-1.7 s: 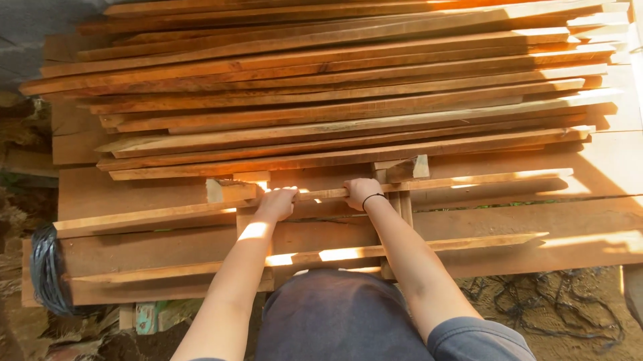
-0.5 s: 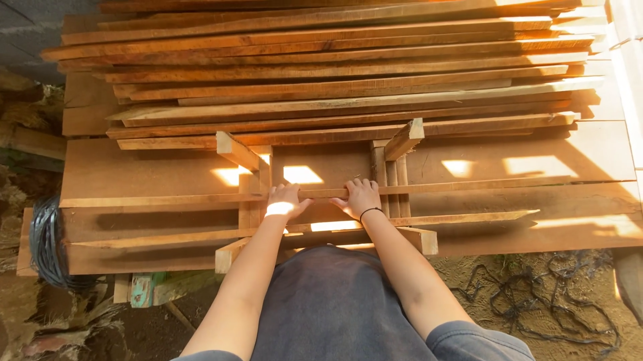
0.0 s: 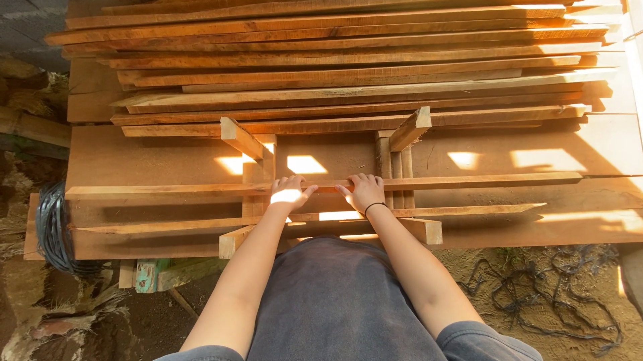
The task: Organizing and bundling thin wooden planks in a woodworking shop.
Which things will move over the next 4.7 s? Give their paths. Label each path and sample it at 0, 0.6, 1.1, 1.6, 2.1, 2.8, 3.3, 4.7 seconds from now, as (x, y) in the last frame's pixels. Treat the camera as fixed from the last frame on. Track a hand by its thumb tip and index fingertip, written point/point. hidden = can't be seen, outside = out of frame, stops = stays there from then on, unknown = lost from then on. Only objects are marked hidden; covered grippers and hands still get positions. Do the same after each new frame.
thin light wooden plank: (323, 187) (321, 195) (321, 195) (324, 200) stops
slightly bowed brown wooden plank: (321, 9) hidden hidden hidden hidden hidden hidden (329, 35)
left hand: (316, 186)/(302, 184) (314, 195)/(303, 195) (313, 199)/(302, 190) (318, 200)/(305, 206) (313, 209)/(307, 194) (316, 218)/(304, 199) (313, 199)/(302, 205) (298, 38)/(293, 17)
right hand: (339, 188)/(348, 180) (347, 194)/(346, 189) (347, 205)/(349, 188) (349, 209)/(351, 188) (346, 212)/(350, 192) (344, 219)/(349, 198) (343, 202)/(346, 189) (370, 41)/(383, 20)

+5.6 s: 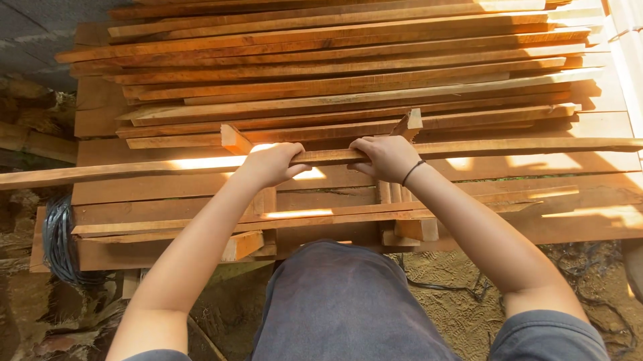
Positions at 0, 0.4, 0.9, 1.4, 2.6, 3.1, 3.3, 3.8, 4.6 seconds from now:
slightly bowed brown wooden plank: (328, 157) (330, 163) (321, 186) (319, 184) (325, 202) (327, 205) (326, 206) (326, 210) (326, 211)
left hand: (304, 169)/(298, 162) (307, 172)/(310, 162) (305, 190)/(306, 184) (314, 189)/(307, 180) (319, 204)/(307, 200) (319, 212)/(309, 203) (320, 206)/(306, 205) (316, 215)/(306, 206) (314, 209)/(305, 210)
right hand: (357, 166)/(357, 147) (350, 170)/(350, 157) (346, 191)/(347, 183) (332, 187)/(342, 180) (335, 206)/(346, 195) (351, 210)/(351, 200) (353, 215)/(355, 203) (345, 208)/(353, 200) (346, 210)/(354, 202)

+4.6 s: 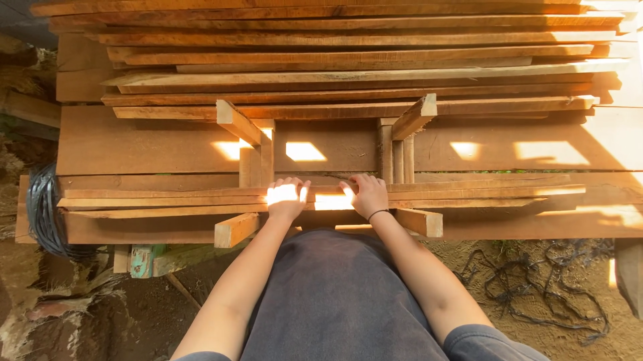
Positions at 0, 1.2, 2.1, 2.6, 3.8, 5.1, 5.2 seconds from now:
reddish-orange wooden plank: hidden outside (325, 107) (322, 130) (316, 150) (319, 160) (320, 161)
left hand: (309, 186)/(300, 188) (310, 15)/outside (306, 117)/(287, 111) (308, 142)/(300, 128) (312, 172)/(300, 162) (312, 173)/(306, 159) (314, 172)/(307, 158)
right hand: (343, 188)/(351, 179) (368, 13)/outside (352, 119)/(368, 103) (346, 141)/(348, 130) (322, 164)/(338, 161) (332, 174)/(340, 156) (333, 173)/(340, 156)

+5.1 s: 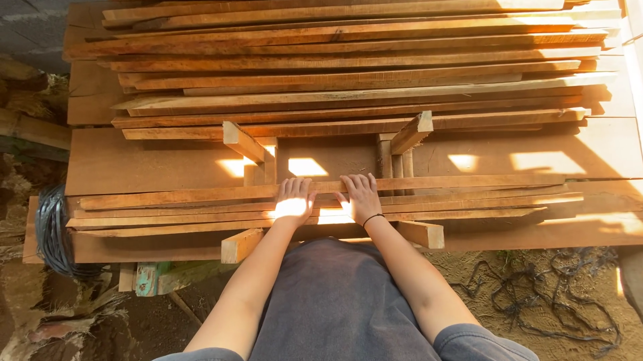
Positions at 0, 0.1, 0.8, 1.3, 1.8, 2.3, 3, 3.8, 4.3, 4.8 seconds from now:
reddish-orange wooden plank: (323, 188) (324, 188) (321, 199) (322, 197) (322, 199) (322, 200) (325, 199) (328, 228) (329, 234) (328, 235)
left hand: (316, 194)/(309, 180) (317, 194)/(310, 180) (312, 204)/(306, 194) (310, 200)/(301, 192) (311, 205)/(303, 194) (310, 203)/(304, 197) (315, 199)/(304, 191) (317, 234)/(310, 223) (314, 241)/(316, 228) (328, 236)/(319, 226)
right hand: (336, 195)/(343, 177) (336, 194)/(342, 178) (337, 201)/(345, 196) (338, 199)/(346, 187) (340, 202)/(347, 192) (340, 207)/(345, 194) (345, 198)/(358, 190) (352, 233)/(360, 220) (352, 240)/(353, 227) (343, 240)/(351, 226)

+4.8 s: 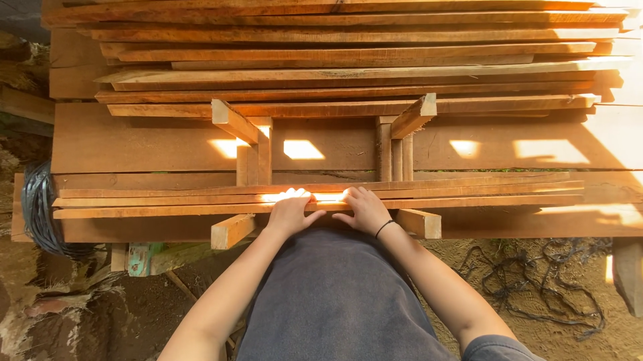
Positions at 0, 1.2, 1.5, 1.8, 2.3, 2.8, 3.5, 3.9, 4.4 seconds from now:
straight tan-orange wooden plank: (348, 107) (341, 105) (342, 107) (332, 77) (319, 90) (318, 120) (320, 153) (324, 155) (331, 167)
left hand: (322, 211)/(313, 201) (308, 123)/(307, 108) (301, 120)/(300, 106) (293, 91)/(292, 77) (288, 111)/(279, 90) (291, 134)/(293, 121) (290, 167)/(294, 157) (309, 159)/(299, 156) (318, 175)/(301, 169)
right hand: (337, 216)/(346, 202) (351, 119)/(357, 101) (354, 119)/(361, 105) (356, 87)/(358, 74) (350, 102)/(357, 83) (340, 132)/(340, 117) (330, 155)/(336, 153) (320, 158)/(337, 155) (329, 175)/(344, 163)

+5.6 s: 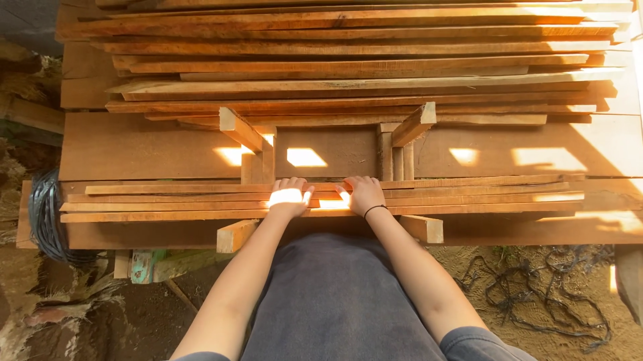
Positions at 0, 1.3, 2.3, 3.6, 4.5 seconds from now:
orange wooden plank with dark knot: (334, 19) (334, 19) (339, 2) (334, 88) (334, 144)
left hand: (311, 190)/(304, 185) (320, 67)/(315, 57) (308, 41)/(300, 19) (301, 110)/(283, 107) (306, 161)/(305, 154)
right hand: (347, 194)/(345, 182) (345, 64)/(359, 50) (367, 40)/(389, 16) (368, 109)/(372, 89) (348, 157)/(352, 153)

